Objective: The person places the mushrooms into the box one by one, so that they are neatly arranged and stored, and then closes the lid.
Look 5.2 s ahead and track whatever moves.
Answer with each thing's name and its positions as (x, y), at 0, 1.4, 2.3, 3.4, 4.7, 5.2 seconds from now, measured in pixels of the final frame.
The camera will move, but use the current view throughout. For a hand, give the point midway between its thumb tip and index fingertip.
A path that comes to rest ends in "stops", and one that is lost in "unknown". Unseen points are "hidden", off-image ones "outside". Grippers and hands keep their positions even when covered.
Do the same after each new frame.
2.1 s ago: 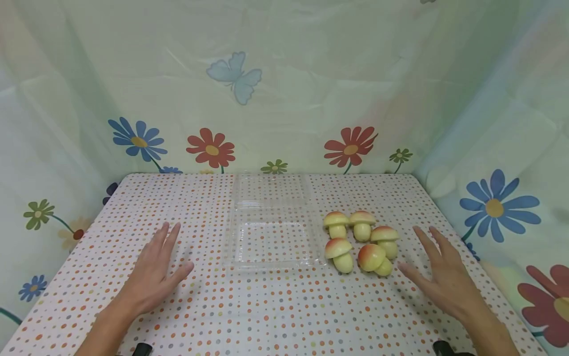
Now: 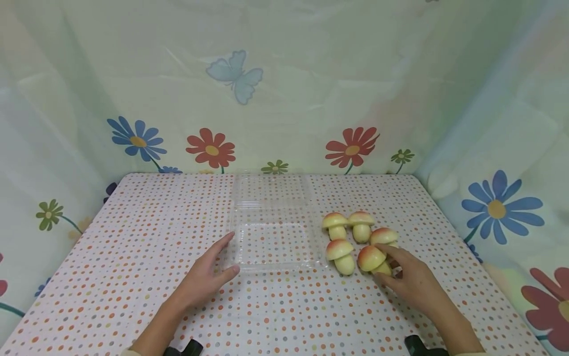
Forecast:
yellow toy mushroom with red-tipped cap: (373, 260) (366, 240) (343, 228) (313, 219) (280, 217) (270, 218)
right hand: (388, 262) (383, 240) (358, 228) (329, 220) (295, 217) (285, 217)

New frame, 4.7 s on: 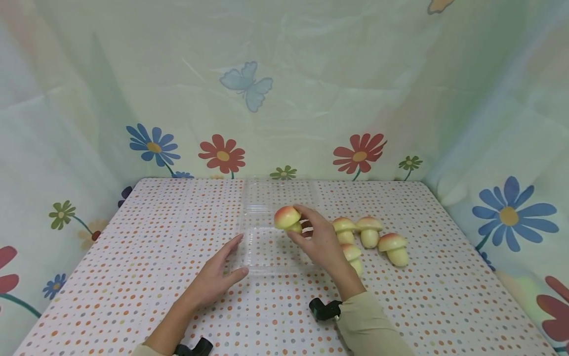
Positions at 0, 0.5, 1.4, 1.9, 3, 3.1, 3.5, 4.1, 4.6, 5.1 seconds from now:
yellow toy mushroom with red-tipped cap: (288, 220) (279, 221) (263, 223) (259, 226) (257, 230) stops
right hand: (303, 220) (293, 220) (277, 222) (272, 224) (270, 226) (269, 226) (269, 225) (278, 218) (287, 213) (299, 209)

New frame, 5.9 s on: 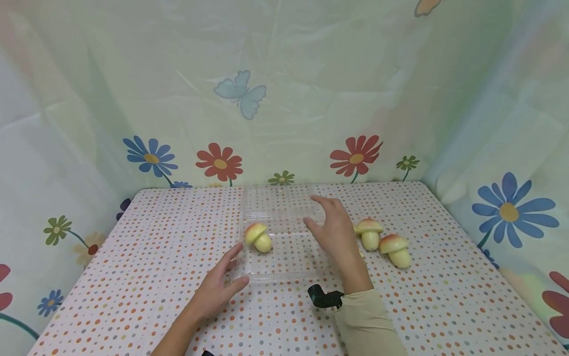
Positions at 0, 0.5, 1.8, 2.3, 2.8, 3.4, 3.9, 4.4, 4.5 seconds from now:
yellow toy mushroom with red-tipped cap: hidden hidden (340, 231) (340, 228) (340, 219) (338, 212) (336, 208) (331, 205) (328, 205)
right hand: (321, 208) (343, 207) (356, 229) (356, 224) (355, 215) (354, 208) (351, 205) (344, 204) (341, 203)

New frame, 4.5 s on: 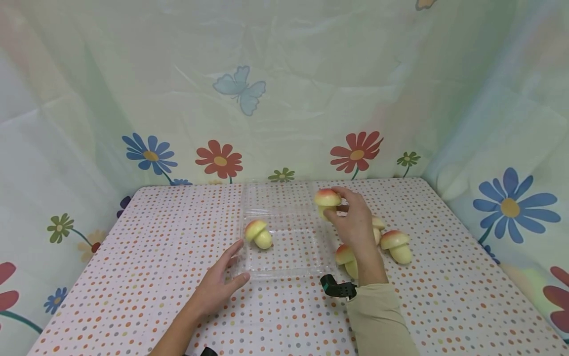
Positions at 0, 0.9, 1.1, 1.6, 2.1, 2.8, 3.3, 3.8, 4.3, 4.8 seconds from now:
yellow toy mushroom with red-tipped cap: (328, 202) (303, 205) (300, 206) (292, 211) (285, 217) (280, 227) (279, 230) stops
right hand: (342, 200) (316, 204) (314, 205) (304, 209) (297, 216) (292, 224) (292, 227) (291, 227) (293, 221) (301, 211)

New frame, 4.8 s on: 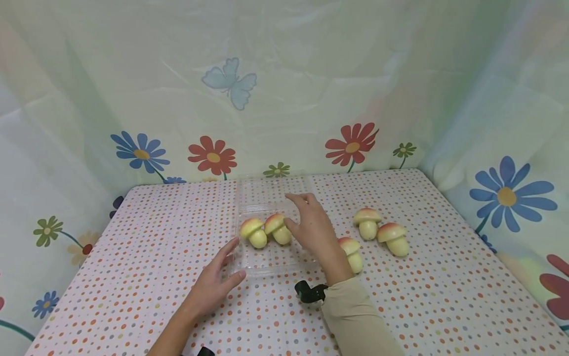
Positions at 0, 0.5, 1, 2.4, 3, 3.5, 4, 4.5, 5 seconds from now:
yellow toy mushroom with red-tipped cap: (367, 222) (367, 222) (367, 222) hidden hidden (358, 218) (355, 218) (355, 216) (353, 205)
right hand: (297, 207) (310, 201) (324, 196) (375, 194) (376, 204) (370, 210) (367, 214) (370, 212) (365, 201)

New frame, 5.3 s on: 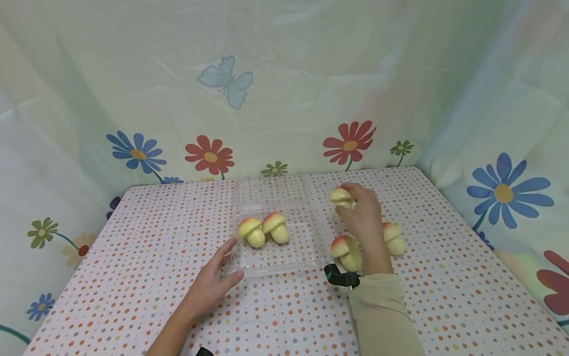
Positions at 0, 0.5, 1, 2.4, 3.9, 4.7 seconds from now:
yellow toy mushroom with red-tipped cap: (341, 200) (329, 201) (311, 204) (300, 219) (298, 223) (300, 224)
right hand: (354, 196) (340, 198) (322, 202) (309, 217) (307, 215) (326, 208)

